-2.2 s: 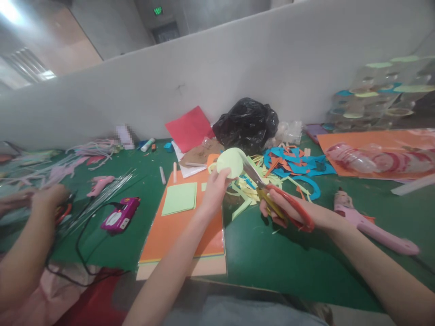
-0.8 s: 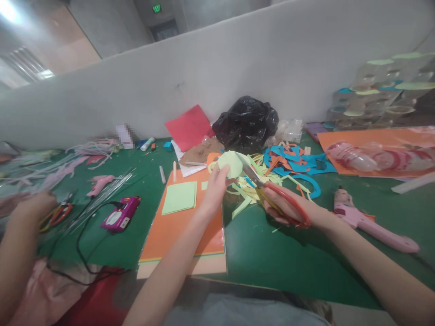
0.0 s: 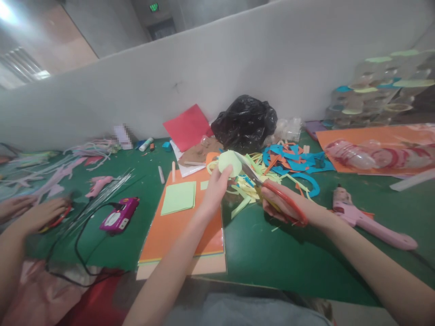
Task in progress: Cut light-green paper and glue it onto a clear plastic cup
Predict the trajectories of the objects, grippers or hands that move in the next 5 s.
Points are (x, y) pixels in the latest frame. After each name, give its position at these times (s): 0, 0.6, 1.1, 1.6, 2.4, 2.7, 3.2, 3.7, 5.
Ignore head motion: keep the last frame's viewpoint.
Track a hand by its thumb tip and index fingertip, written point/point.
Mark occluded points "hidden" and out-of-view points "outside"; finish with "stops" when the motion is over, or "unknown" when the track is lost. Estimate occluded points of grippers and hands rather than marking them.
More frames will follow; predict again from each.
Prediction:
light-green paper circle: (230, 163) (227, 162) (228, 164) (229, 164) (231, 166) (229, 165) (231, 169) (228, 168) (251, 180)
red and yellow scissors: (267, 189) (268, 191) (268, 191) (267, 191) (269, 190) (267, 191) (267, 189) (269, 180) (260, 173)
left hand: (230, 165)/(233, 165) (227, 165)/(230, 162) (229, 166)/(232, 164) (230, 166)/(231, 163) (231, 166)/(233, 166) (227, 164)/(230, 162) (230, 167)/(233, 170) (226, 166)/(230, 167) (249, 179)/(242, 180)
right hand: (256, 190)/(269, 206) (258, 191)/(270, 207) (257, 189)/(270, 203) (255, 191)/(269, 207) (257, 189)/(270, 203) (257, 192)/(269, 208) (256, 195)/(266, 200) (260, 184)/(274, 185) (258, 183)/(256, 179)

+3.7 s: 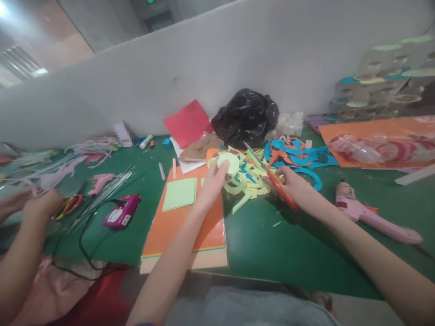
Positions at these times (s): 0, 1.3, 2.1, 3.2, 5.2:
light-green paper circle: (228, 164) (252, 176) (261, 184) (312, 200) (263, 215)
left hand: (227, 161)/(231, 163) (250, 174)/(242, 175) (250, 179)/(244, 190) (224, 165)/(227, 158) (207, 163)/(204, 151)
right hand: (261, 179)/(275, 180) (259, 178)/(257, 174) (262, 179)/(267, 183) (318, 210)/(318, 202) (366, 224)/(364, 205)

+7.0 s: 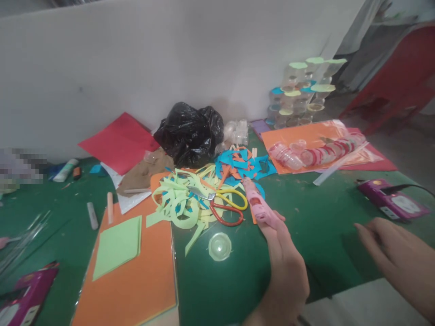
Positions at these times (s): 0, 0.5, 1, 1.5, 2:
long translucent glue stick: (341, 162) (341, 162) (352, 164) stops
left hand: (291, 243)/(272, 209) (285, 208)/(280, 206) (285, 212)/(281, 218) (294, 219)/(286, 223) (292, 224)/(291, 226)

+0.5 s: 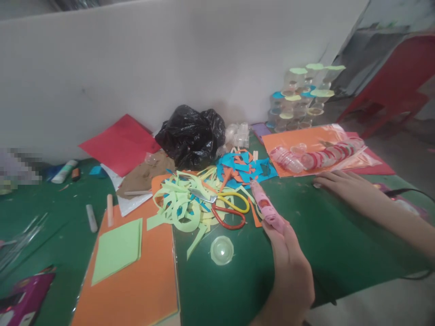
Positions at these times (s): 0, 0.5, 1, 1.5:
long translucent glue stick: (343, 164) (351, 167) stops
left hand: (287, 211)/(282, 209) (287, 215)/(283, 221) (297, 222)/(288, 226) (295, 227)/(294, 228)

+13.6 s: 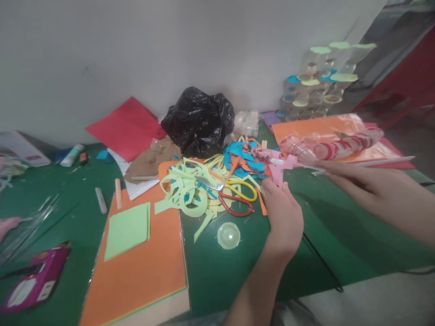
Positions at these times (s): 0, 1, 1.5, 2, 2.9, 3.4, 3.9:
right hand: (331, 177)/(311, 167) (352, 184)/(318, 172) (327, 177)/(313, 168) unknown

